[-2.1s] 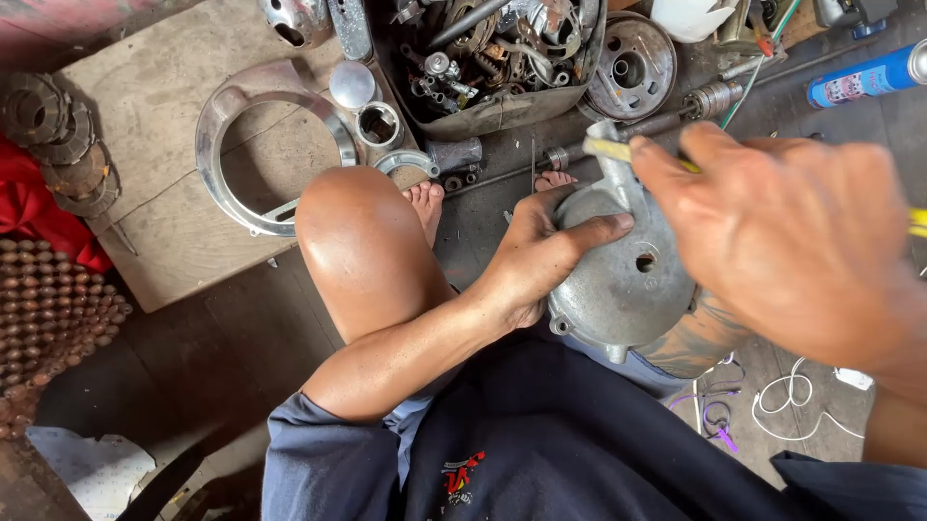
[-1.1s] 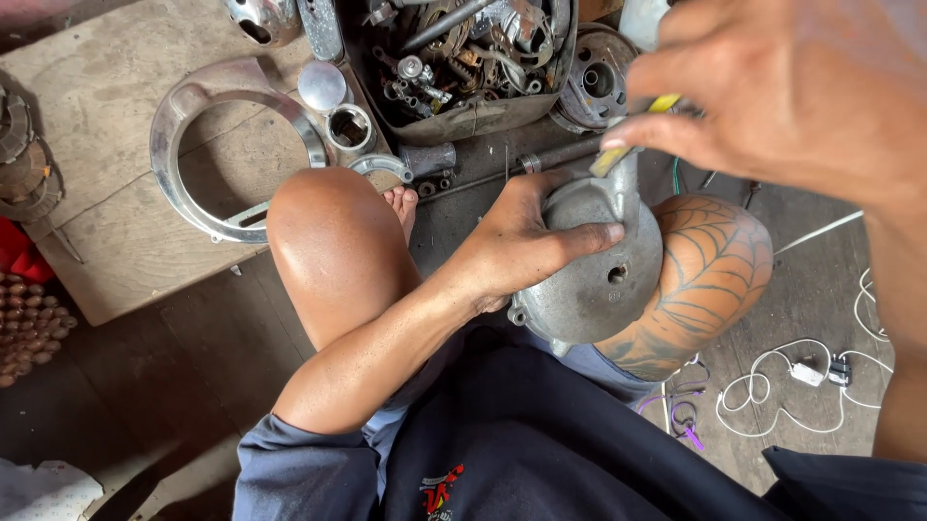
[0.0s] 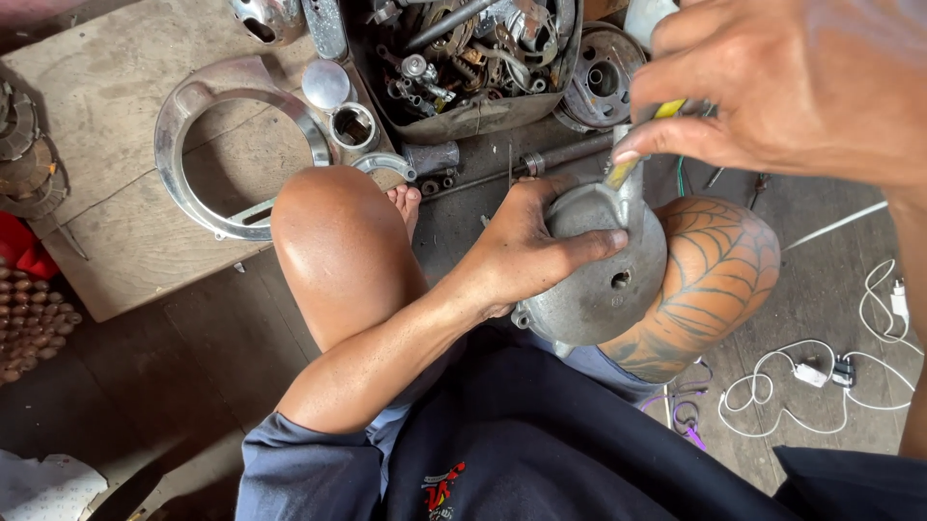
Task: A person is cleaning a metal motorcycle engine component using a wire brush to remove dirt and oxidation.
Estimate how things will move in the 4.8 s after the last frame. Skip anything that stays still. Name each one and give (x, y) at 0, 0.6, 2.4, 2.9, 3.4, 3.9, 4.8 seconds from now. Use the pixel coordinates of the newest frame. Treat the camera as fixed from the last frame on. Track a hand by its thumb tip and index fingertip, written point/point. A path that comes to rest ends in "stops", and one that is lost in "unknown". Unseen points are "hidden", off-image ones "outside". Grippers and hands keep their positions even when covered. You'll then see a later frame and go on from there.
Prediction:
round gray metal engine cover with tube: (598, 263) (597, 264) (599, 260) (610, 252) (619, 256) (619, 259) (580, 204)
yellow-handled wire brush: (662, 116) (669, 106) (714, 85) (800, 74) (757, 215) (785, 194) (726, 230)
left hand: (626, 237)/(629, 198) (624, 239)/(630, 199) (625, 241)/(635, 193) (626, 266)/(629, 197) (629, 295)/(650, 213) (624, 300)/(644, 217) (585, 241)/(561, 144)
right hand: (623, 149)/(657, 122) (618, 153)/(655, 118) (668, 119)/(689, 93) (785, 92)/(765, 71) (724, 224)/(751, 195) (752, 175)/(792, 178) (700, 213)/(721, 209)

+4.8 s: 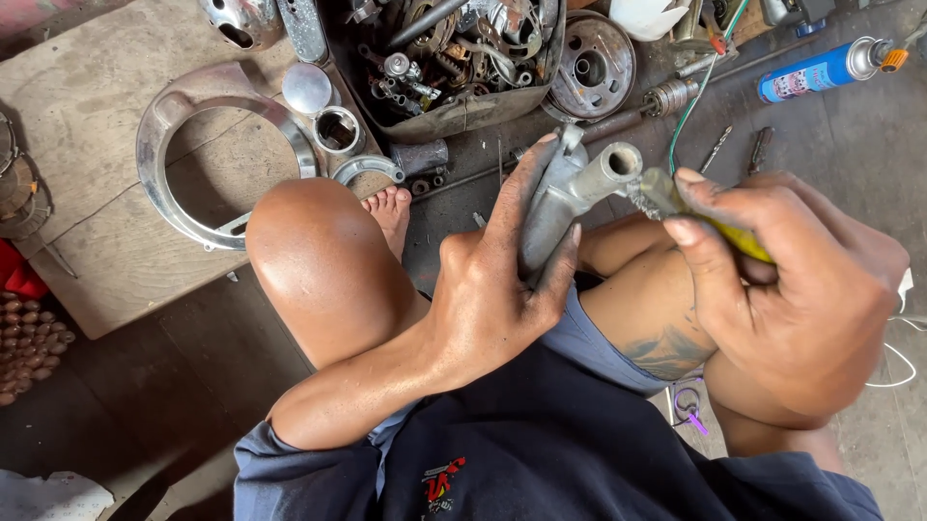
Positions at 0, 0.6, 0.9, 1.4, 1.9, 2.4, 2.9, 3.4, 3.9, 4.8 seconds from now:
round gray metal engine cover with tube: (562, 203) (559, 193) (538, 184) (529, 175) (555, 187) (560, 209) (533, 177) (566, 221) (590, 218) (614, 247)
yellow-handled wire brush: (710, 224) (704, 210) (699, 197) (683, 192) (726, 188) (697, 205) (679, 211) (717, 217) (803, 227) (807, 249)
left hand: (568, 240)/(539, 142) (559, 234)/(531, 136) (554, 224)/(523, 139) (547, 214)/(512, 130) (556, 225)/(536, 132) (565, 250)/(558, 159) (562, 218)/(531, 145) (572, 254)/(588, 167) (605, 250)/(620, 159) (611, 294)/(648, 195)
right hand: (683, 207)/(704, 203) (667, 186)/(680, 201) (659, 182)/(668, 177) (651, 173)/(661, 177) (678, 181)/(715, 159) (657, 201)/(689, 213) (641, 185)/(657, 197) (691, 217)/(705, 193) (766, 224)/(788, 212) (777, 264)/(773, 244)

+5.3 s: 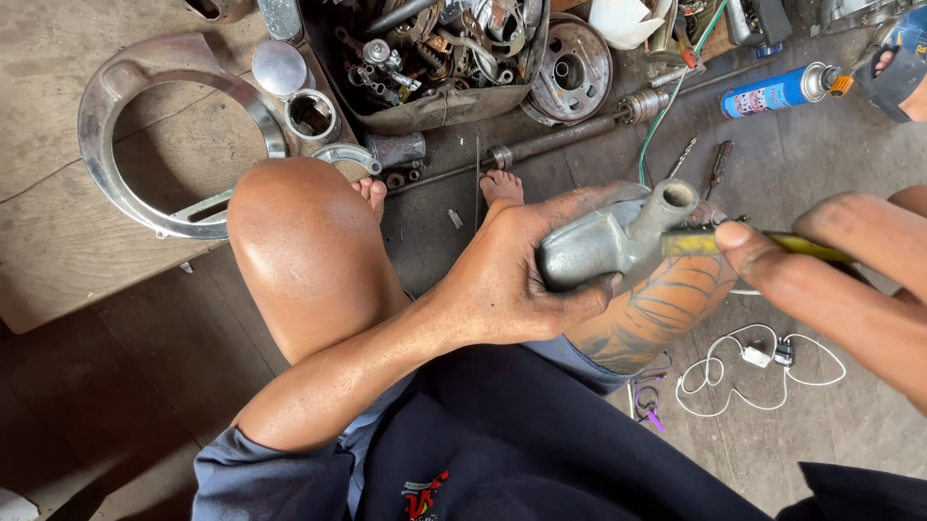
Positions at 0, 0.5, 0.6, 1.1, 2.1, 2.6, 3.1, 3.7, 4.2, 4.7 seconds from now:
yellow-handled wire brush: (768, 243) (762, 211) (765, 224) (779, 194) (747, 218) (785, 253) (775, 253) (778, 260) (761, 260) (756, 230)
left hand: (609, 288)/(643, 196) (609, 267)/(632, 186) (607, 278)/(634, 188) (604, 281)/(626, 187) (603, 290)/(630, 196) (603, 290)/(635, 199) (601, 291)/(631, 198) (603, 296)/(638, 200) (607, 287)/(632, 195) (608, 276)/(630, 193)
right hand: (773, 283)/(739, 246) (795, 233)/(786, 208) (763, 271)/(728, 221) (807, 215)/(811, 254) (822, 240)/(755, 218) (776, 277)/(763, 270) (771, 260)/(740, 253) (779, 281)/(759, 277) (760, 270)/(738, 237) (761, 244)/(722, 219)

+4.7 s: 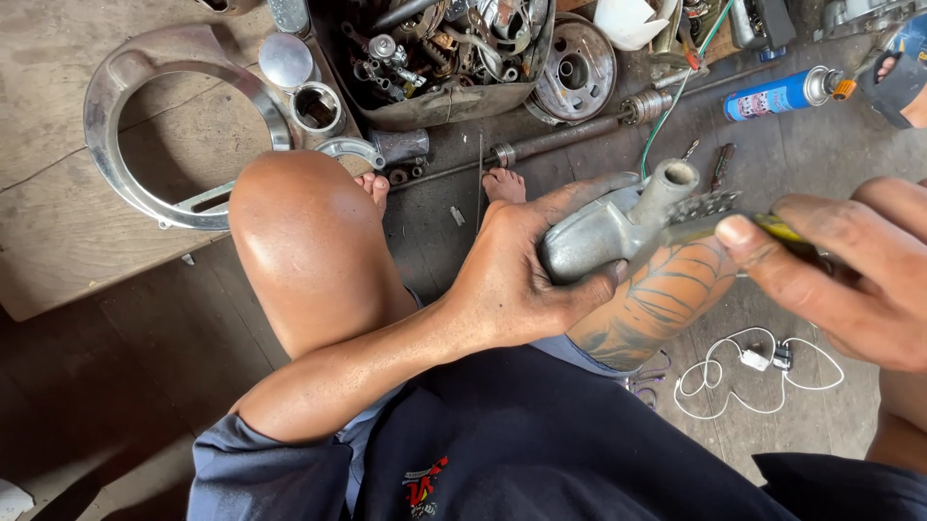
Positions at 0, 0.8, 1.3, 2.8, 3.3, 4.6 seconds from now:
yellow-handled wire brush: (760, 226) (767, 210) (771, 209) (735, 216) stops
left hand: (614, 270)/(636, 188) (609, 264)/(630, 183) (607, 269)/(627, 187) (609, 262)/(626, 205) (612, 266)/(629, 186) (611, 265)/(632, 188)
right hand: (765, 241)/(727, 215) (766, 209)/(735, 188) (761, 208)/(745, 203) (719, 222)/(697, 205) (711, 224)/(708, 206) (736, 233)/(714, 205)

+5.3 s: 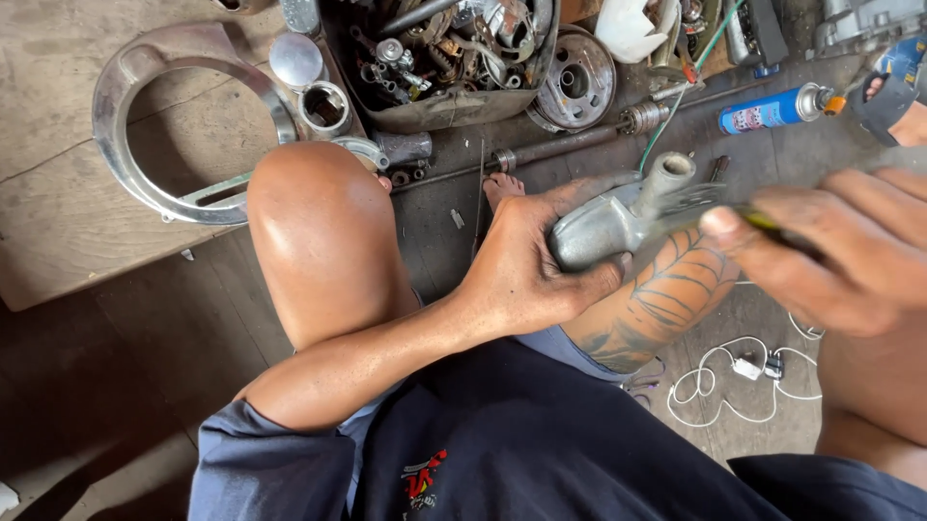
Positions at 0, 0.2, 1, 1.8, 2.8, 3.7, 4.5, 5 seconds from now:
round gray metal engine cover with tube: (611, 226) (614, 231) (627, 258) (635, 252) (635, 249) (627, 245) (604, 234) (616, 249)
yellow-handled wire brush: (750, 217) (778, 218) (838, 303) (757, 280) (767, 265) (785, 245) (797, 189) (683, 171)
left hand: (618, 265)/(641, 186) (618, 269)/(643, 183) (619, 295)/(658, 208) (621, 290)/(662, 201) (617, 292)/(666, 201) (617, 280)/(651, 194) (625, 259)/(626, 177) (620, 213)/(617, 148)
right hand: (711, 224)/(736, 213) (768, 231)/(744, 209) (831, 310)/(826, 300) (763, 287)/(739, 271) (779, 279)/(751, 267) (767, 250)/(752, 235) (800, 217)/(814, 142) (690, 191)/(687, 150)

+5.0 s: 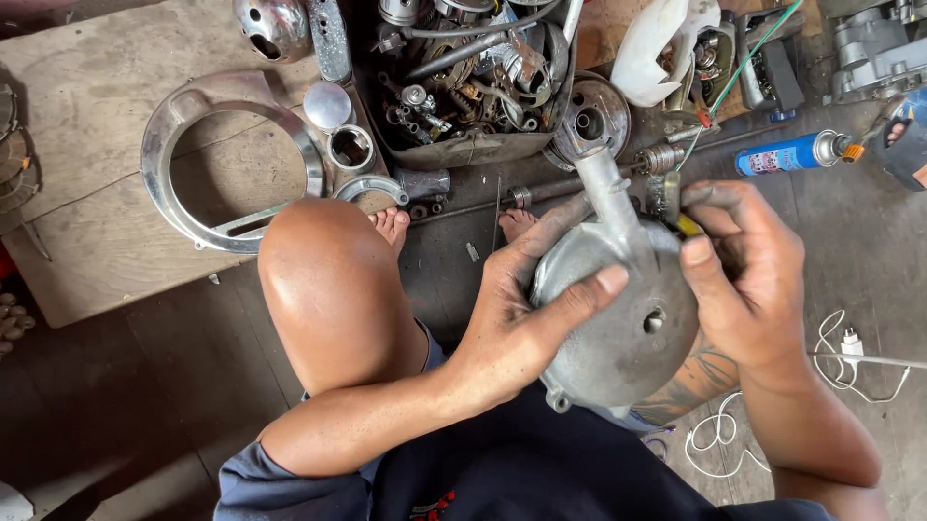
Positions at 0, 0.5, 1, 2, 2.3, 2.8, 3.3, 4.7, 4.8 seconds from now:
round gray metal engine cover with tube: (614, 304) (619, 319) (636, 316) (566, 243) (568, 244) (582, 261) (589, 270) (596, 281) (596, 277)
yellow-handled wire brush: (684, 226) (694, 247) (811, 169) (657, 249) (657, 255) (675, 271) (690, 278) (679, 302) (704, 284)
left hand: (617, 271)/(617, 207) (652, 295)/(648, 243) (658, 298)/(647, 238) (597, 266)/(596, 205) (596, 274)/(597, 210) (607, 296)/(613, 233) (607, 305)/(621, 234) (591, 308)/(618, 232) (589, 308)/(617, 230)
right hand: (689, 247)/(689, 205) (683, 275)/(718, 207) (782, 190)/(819, 113) (667, 248)/(672, 235) (665, 255)/(681, 253) (671, 291)/(690, 275) (687, 300)/(704, 282) (690, 297)/(716, 292) (695, 290)/(721, 284)

